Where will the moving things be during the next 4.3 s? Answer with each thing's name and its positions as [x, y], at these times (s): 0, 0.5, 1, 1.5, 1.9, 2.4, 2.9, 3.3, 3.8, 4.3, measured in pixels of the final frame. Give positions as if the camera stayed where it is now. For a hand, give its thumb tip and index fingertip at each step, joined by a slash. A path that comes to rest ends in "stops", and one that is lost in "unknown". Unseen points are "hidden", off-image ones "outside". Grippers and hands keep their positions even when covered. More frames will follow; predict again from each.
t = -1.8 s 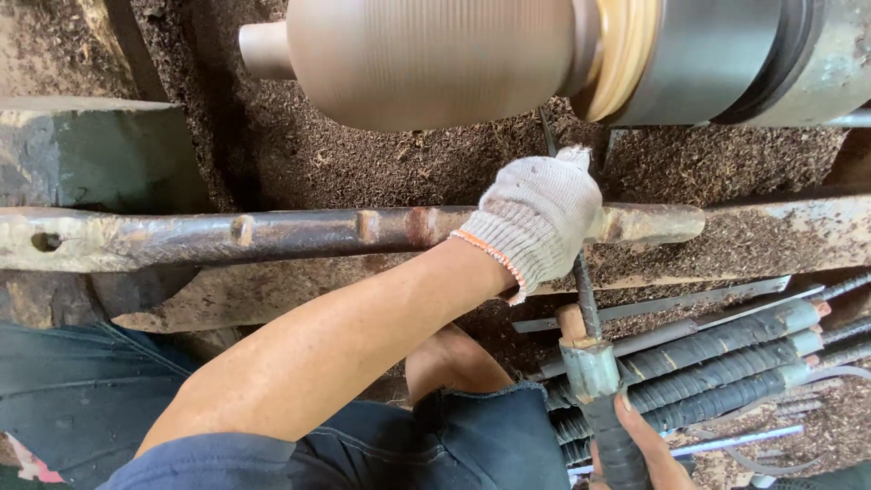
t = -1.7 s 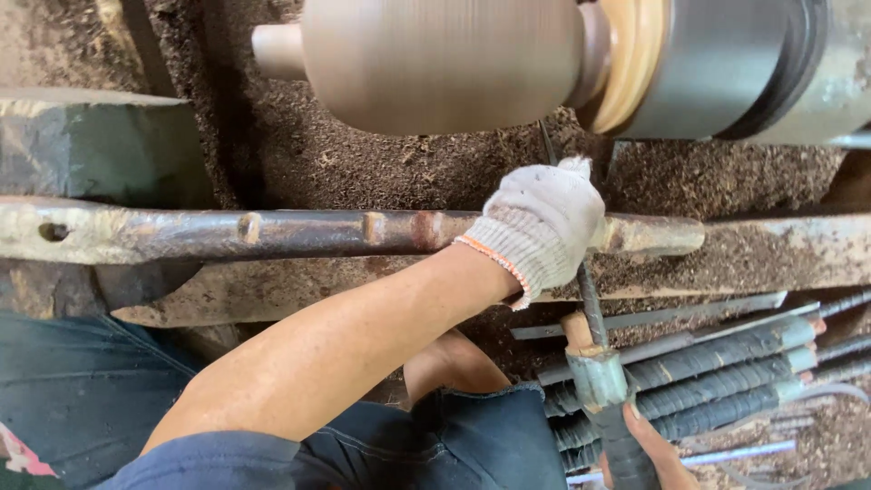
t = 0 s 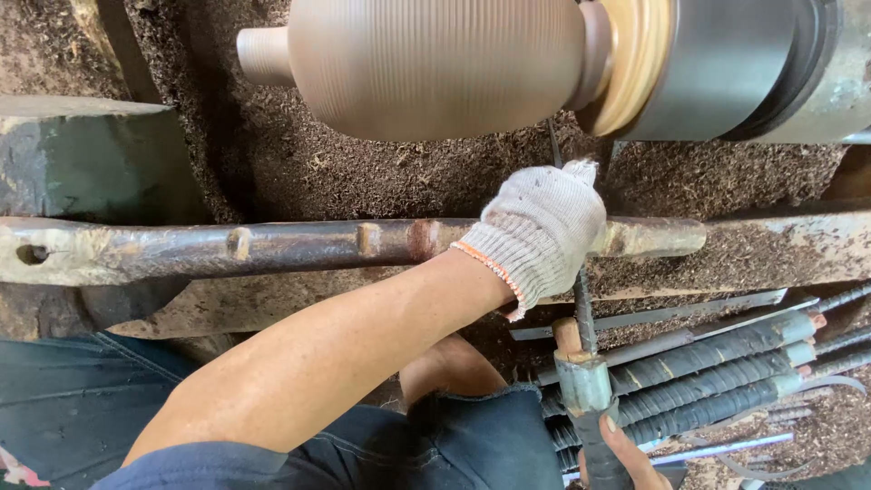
long turning chisel with black wrapped handle: [585, 357] [592, 363] [603, 373] [591, 372] stops
left hand: [554, 251]/[562, 236] [578, 262]/[571, 241] [579, 265]/[578, 242] [574, 258]/[581, 238] [574, 265]/[579, 244] [579, 263]/[582, 240] stops

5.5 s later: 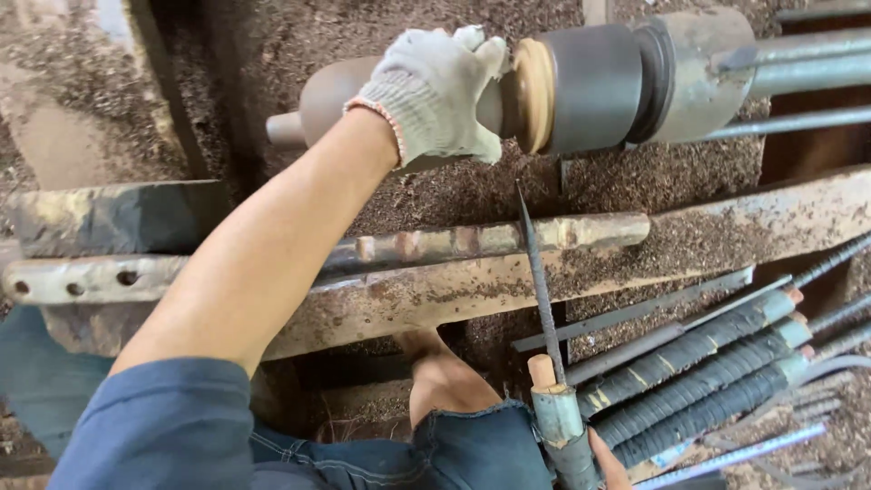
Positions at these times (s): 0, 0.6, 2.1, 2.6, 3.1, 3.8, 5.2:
long turning chisel with black wrapped handle: [558, 387] [566, 361] hidden hidden [459, 435] [458, 389] [461, 376]
long tool rest bar with holes and notches: [351, 255] [351, 255] [259, 302] [293, 306] [355, 278] [345, 309] [345, 309]
left hand: [496, 160]/[479, 63] [403, 209]/[398, 84] [236, 310]/[219, 271] [402, 204]/[391, 98] [339, 284]/[359, 230] [445, 293]/[473, 264] [431, 288]/[434, 273]
right hand: [582, 455]/[579, 425] [583, 432]/[588, 386] unknown

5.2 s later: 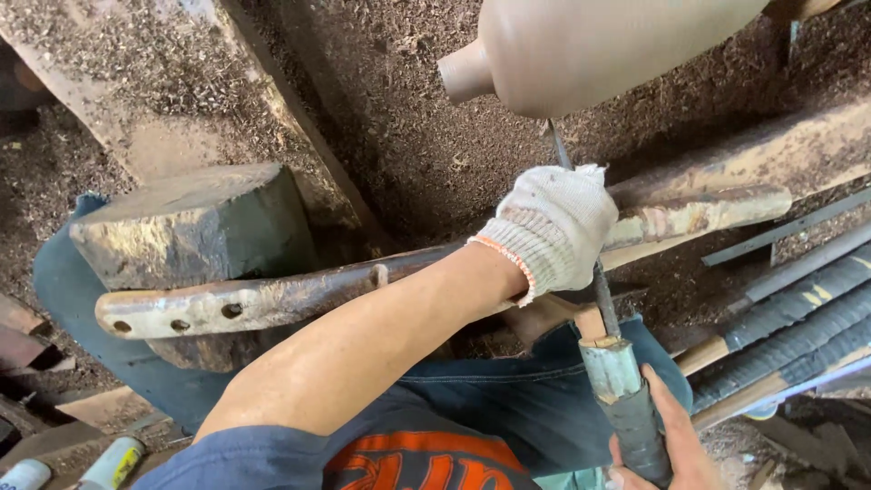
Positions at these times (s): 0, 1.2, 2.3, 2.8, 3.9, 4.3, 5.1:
long turning chisel with black wrapped handle: [610, 340] [618, 342] [581, 363] [581, 329] stops
left hand: [576, 251]/[576, 229] [578, 268]/[578, 241] [544, 221]/[545, 207] [534, 237]/[537, 211] [536, 243]/[537, 214] stops
right hand: [612, 461]/[646, 371] [628, 442]/[645, 368] [615, 428]/[614, 397] [599, 440]/[620, 348] [595, 439]/[613, 363] [591, 438]/[606, 368] [590, 437]/[605, 367]

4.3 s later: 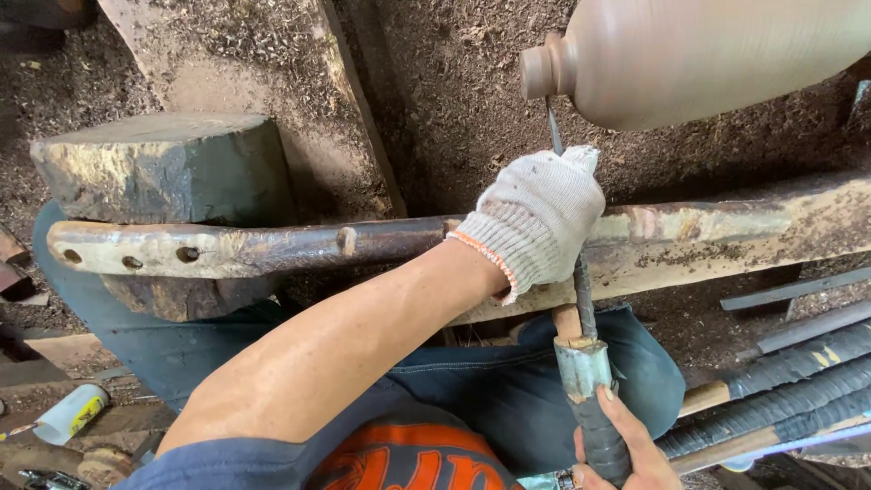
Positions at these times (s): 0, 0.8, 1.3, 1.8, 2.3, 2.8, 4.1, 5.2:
long turning chisel with black wrapped handle: [585, 343] [586, 344] [586, 343] [600, 347] [606, 346] [605, 344] [681, 342] [660, 334]
left hand: [560, 242]/[564, 207] [562, 247]/[567, 212] [565, 234]/[574, 200] [568, 241]/[573, 212] [573, 237]/[576, 202] [572, 239]/[578, 209] [609, 199]/[603, 194] [607, 187]/[600, 179]
right hand: [576, 470]/[605, 396] [575, 468]/[604, 395] [574, 468]/[604, 393] [599, 475]/[625, 399] [605, 474]/[629, 399] [602, 468]/[625, 394] [731, 393]/[708, 411] [694, 465]/[709, 393]

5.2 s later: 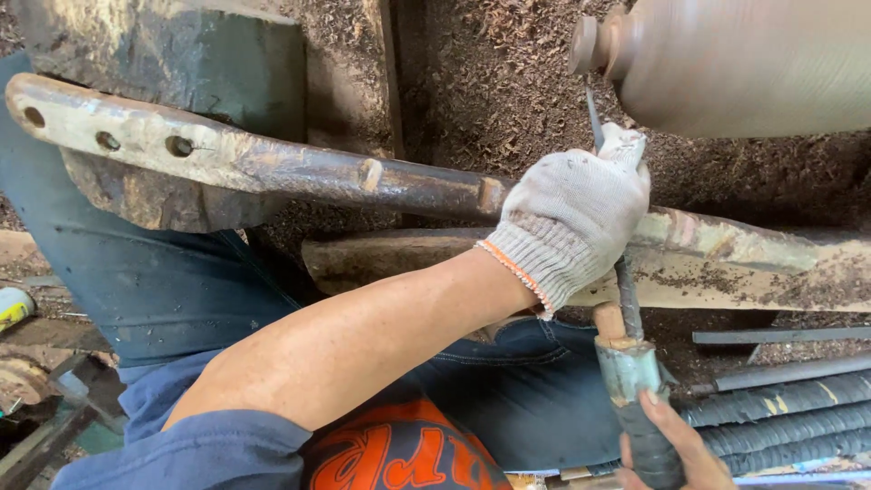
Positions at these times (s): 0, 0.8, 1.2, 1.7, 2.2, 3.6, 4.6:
right hand: [622, 466]/[653, 404] [603, 469]/[638, 404] [625, 471]/[654, 404] [639, 464]/[655, 419] [628, 473]/[654, 407] [608, 464]/[640, 399] [628, 468]/[653, 404]

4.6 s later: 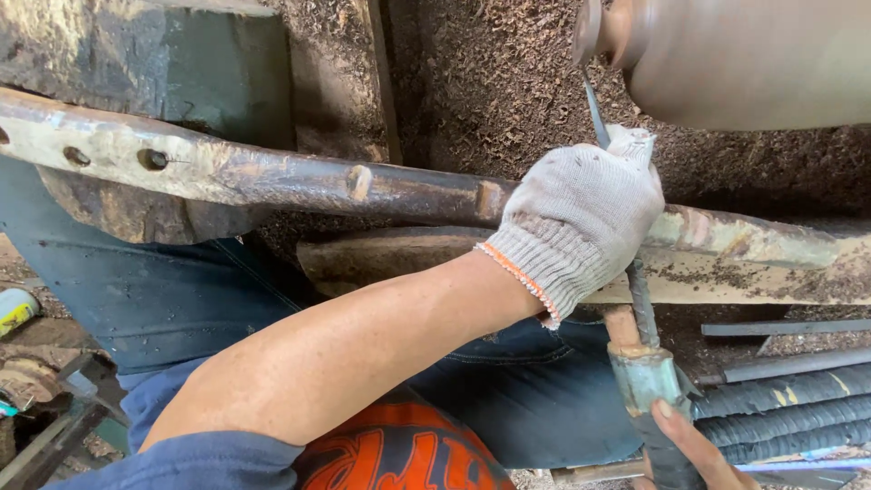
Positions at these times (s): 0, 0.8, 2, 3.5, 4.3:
long turning chisel with black wrapped handle: [646, 350] [649, 349] [633, 347] [642, 348] [625, 346]
right hand: [640, 467]/[665, 404] [668, 434]/[661, 413] [621, 460]/[651, 402] [634, 465]/[663, 407] [611, 465]/[641, 403]

